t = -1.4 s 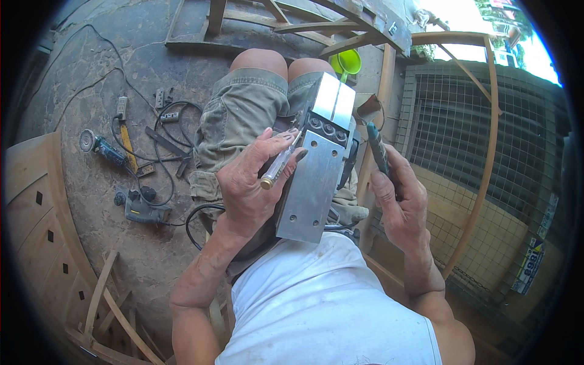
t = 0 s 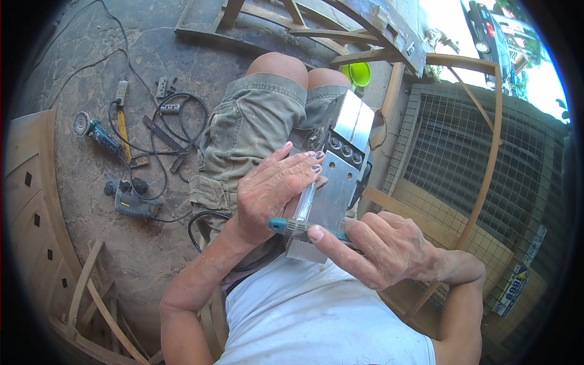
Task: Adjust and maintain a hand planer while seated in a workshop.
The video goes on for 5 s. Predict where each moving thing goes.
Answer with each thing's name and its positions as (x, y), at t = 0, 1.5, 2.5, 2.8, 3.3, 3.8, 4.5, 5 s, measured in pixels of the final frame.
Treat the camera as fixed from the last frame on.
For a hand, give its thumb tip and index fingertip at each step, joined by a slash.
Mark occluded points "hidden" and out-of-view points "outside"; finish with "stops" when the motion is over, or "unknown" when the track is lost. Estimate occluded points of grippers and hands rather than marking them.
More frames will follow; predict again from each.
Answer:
clear-handled screwdriver: (308, 193) (307, 197) (305, 197) (305, 197) (304, 197) (304, 197) (304, 200) (367, 225)
teal ratchet wrench: (315, 231) (306, 244) (301, 291) (301, 275) (304, 297) (297, 264) (321, 296) (391, 169)
right hand: (338, 242)/(312, 235) (331, 253)/(298, 249) (321, 283)/(289, 300) (322, 275)/(290, 287) (327, 282)/(297, 298) (329, 262)/(294, 262) (354, 262)/(331, 279) (387, 176)/(362, 179)

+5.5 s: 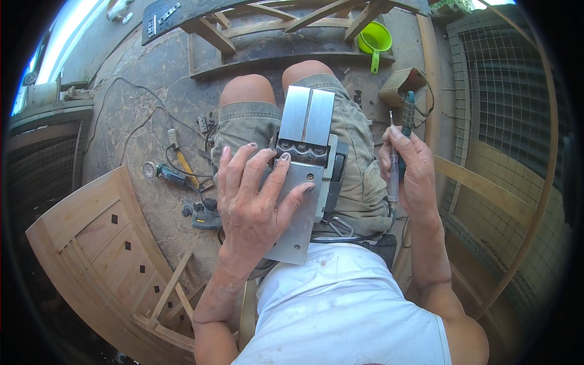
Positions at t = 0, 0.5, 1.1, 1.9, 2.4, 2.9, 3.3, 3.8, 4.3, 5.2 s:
electric hand planer: (299, 172) (299, 169) (303, 168) (298, 172) (264, 191) (264, 189) (268, 189) (292, 179) (296, 177) (297, 177)
clear-handled screwdriver: (393, 164) (372, 166) (365, 163) (348, 211) (251, 207) (263, 199) (265, 197) (257, 199) (265, 192) (281, 202)
teal ratchet wrench: (407, 126) (376, 123) (371, 128) (353, 152) (317, 151) (345, 151) (333, 144) (338, 120) (337, 115) (337, 111)
left hand: (303, 189)/(290, 162) (286, 163)/(280, 158) (278, 160)/(273, 151) (305, 208)/(303, 186) (273, 220)/(247, 210) (283, 212)/(254, 206) (284, 208)/(255, 201) (276, 208)/(248, 201) (286, 200)/(256, 192) (296, 188)/(279, 178)
right hand: (398, 130)/(384, 139) (362, 130)/(355, 139) (360, 131)/(353, 136) (341, 181)/(329, 149) (302, 175)/(303, 143) (341, 170)/(342, 143) (327, 171)/(333, 139) (326, 141)/(341, 137) (326, 134)/(344, 133) (335, 130)/(342, 119)

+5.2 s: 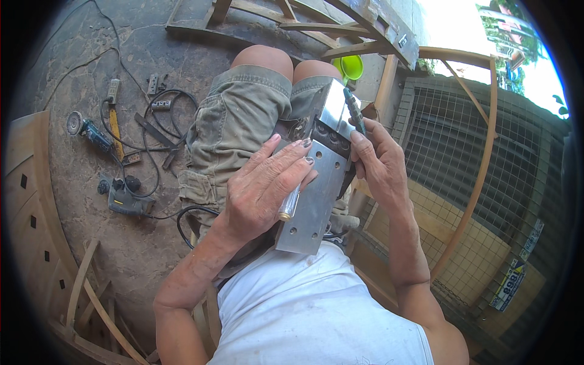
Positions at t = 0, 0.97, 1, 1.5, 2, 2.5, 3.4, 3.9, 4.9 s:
electric hand planer: (318, 166) (319, 170) (319, 170) (318, 167) (321, 170) (319, 172) (320, 170) (314, 166) (305, 163)
clear-handled screwdriver: (295, 189) (294, 193) (293, 194) (293, 188) (297, 180) (296, 180) (297, 174) (244, 206) (171, 106)
teal ratchet wrench: (356, 119) (395, 144) (395, 144) (401, 155) (320, 232) (303, 241) (306, 219) (370, 141) (327, 164)
left hand: (309, 176)/(309, 162) (309, 180)/(308, 167) (309, 181)/(308, 167) (308, 174)/(308, 161) (311, 171)/(309, 155) (311, 172)/(311, 154) (312, 172)/(312, 155) (287, 194)/(267, 158) (192, 95)/(207, 94)
right hand: (356, 133)/(349, 126) (417, 145)/(381, 126) (414, 151)/(380, 130) (395, 167)/(380, 157) (328, 244)/(337, 223) (319, 236)/(325, 215) (322, 243)/(326, 225) (361, 151)/(364, 132) (326, 170)/(328, 147)

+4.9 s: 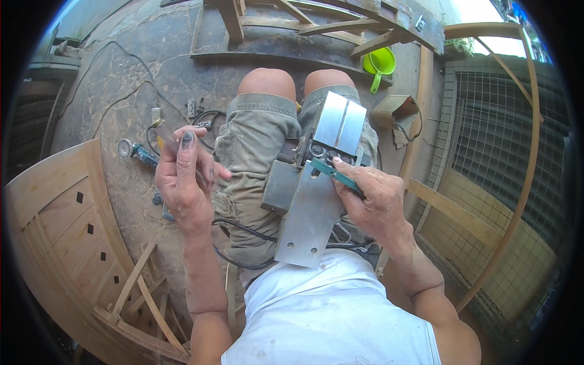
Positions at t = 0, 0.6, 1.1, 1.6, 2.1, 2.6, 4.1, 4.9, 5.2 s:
electric hand planer: (318, 178) (322, 176) (323, 174) (322, 174) (321, 178) (318, 179) (302, 177) (316, 170) (318, 177)
clear-handled screwdriver: (178, 151) (278, 148) (279, 148) (274, 149) (277, 146) (266, 142) (355, 122) hidden hidden
teal ratchet wrench: (339, 178) (349, 180) (345, 179) (335, 190) (390, 152) (387, 143) (366, 137) hidden hidden
left hand: (190, 141)/(207, 133) (296, 155)/(295, 145) (303, 160)/(294, 154) (298, 160)/(290, 150) (293, 157)/(291, 145) (286, 153)/(286, 143) (266, 200)/(238, 173) (308, 229)/(279, 169) (291, 207)/(258, 152)
right hand: (341, 183)/(339, 160) (343, 188)/(340, 160) (340, 188)/(336, 156) (338, 195)/(331, 163) (381, 157)/(371, 155) (390, 146)/(374, 144) (366, 131)/(363, 129) (397, 115)/(404, 114) (364, 156)/(363, 154)

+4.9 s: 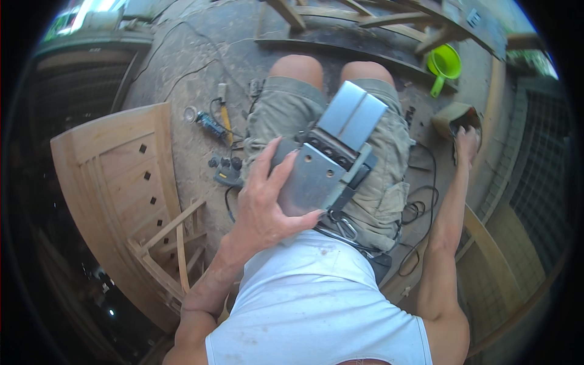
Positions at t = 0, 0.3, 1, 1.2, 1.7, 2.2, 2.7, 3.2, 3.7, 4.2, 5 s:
electric hand planer: (327, 157) (324, 164) (318, 162) (318, 162) (318, 162) (318, 164) (312, 168) (298, 163) (296, 170) stops
steel try square: (259, 124) (259, 124) (262, 126) (261, 121) (221, 118) (312, 141) (287, 150) (283, 132) (283, 131) (276, 132) (278, 137)
left hand: (312, 214)/(296, 150) (299, 188)/(281, 132) (282, 138)/(275, 140) (278, 137)/(273, 136) (198, 140)/(194, 141) (265, 163)/(252, 160) (254, 160)/(240, 157) (257, 144)/(248, 136) (258, 146)/(250, 133) (261, 141)/(250, 134) (260, 145)/(251, 138)
right hand: (460, 127)/(468, 128) (418, 164)/(419, 162) (424, 146)/(420, 149) (411, 142)/(410, 135) (368, 162)/(374, 146) (347, 159)/(357, 146) (326, 164)/(348, 145) (320, 143)/(349, 121) (319, 146)/(347, 121) (325, 135)/(354, 119) (325, 139)/(354, 119)

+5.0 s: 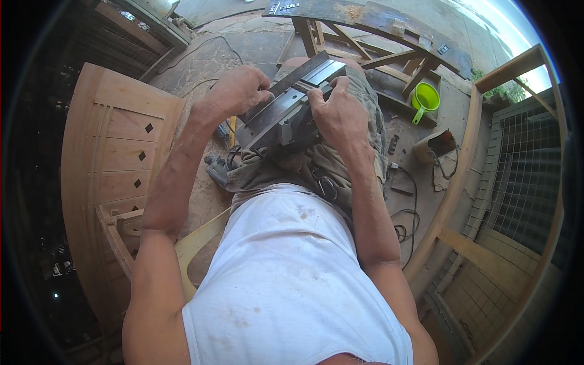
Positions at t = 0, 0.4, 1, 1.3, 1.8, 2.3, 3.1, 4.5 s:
electric hand planer: (290, 109) (293, 111) (298, 111) (299, 107) (356, 115) (312, 120) (308, 114) (404, 10)
steel try square: (285, 85) (298, 86) (303, 86) (291, 67) (279, 58) (284, 68) (267, 76) (259, 19)
left hand: (268, 96)/(262, 93) (276, 104)/(268, 100) (280, 105)/(270, 104) (274, 89)/(266, 89) (288, 71)/(289, 82) (277, 96)/(279, 105) (270, 105)/(269, 111) (265, 37)/(266, 45)
right hand: (316, 90)/(338, 90) (316, 91)/(337, 89) (324, 90)/(338, 90) (333, 90)/(345, 87) (387, 117)/(397, 114) (335, 126)/(354, 127) (347, 115)/(332, 114) outside/(432, 7)

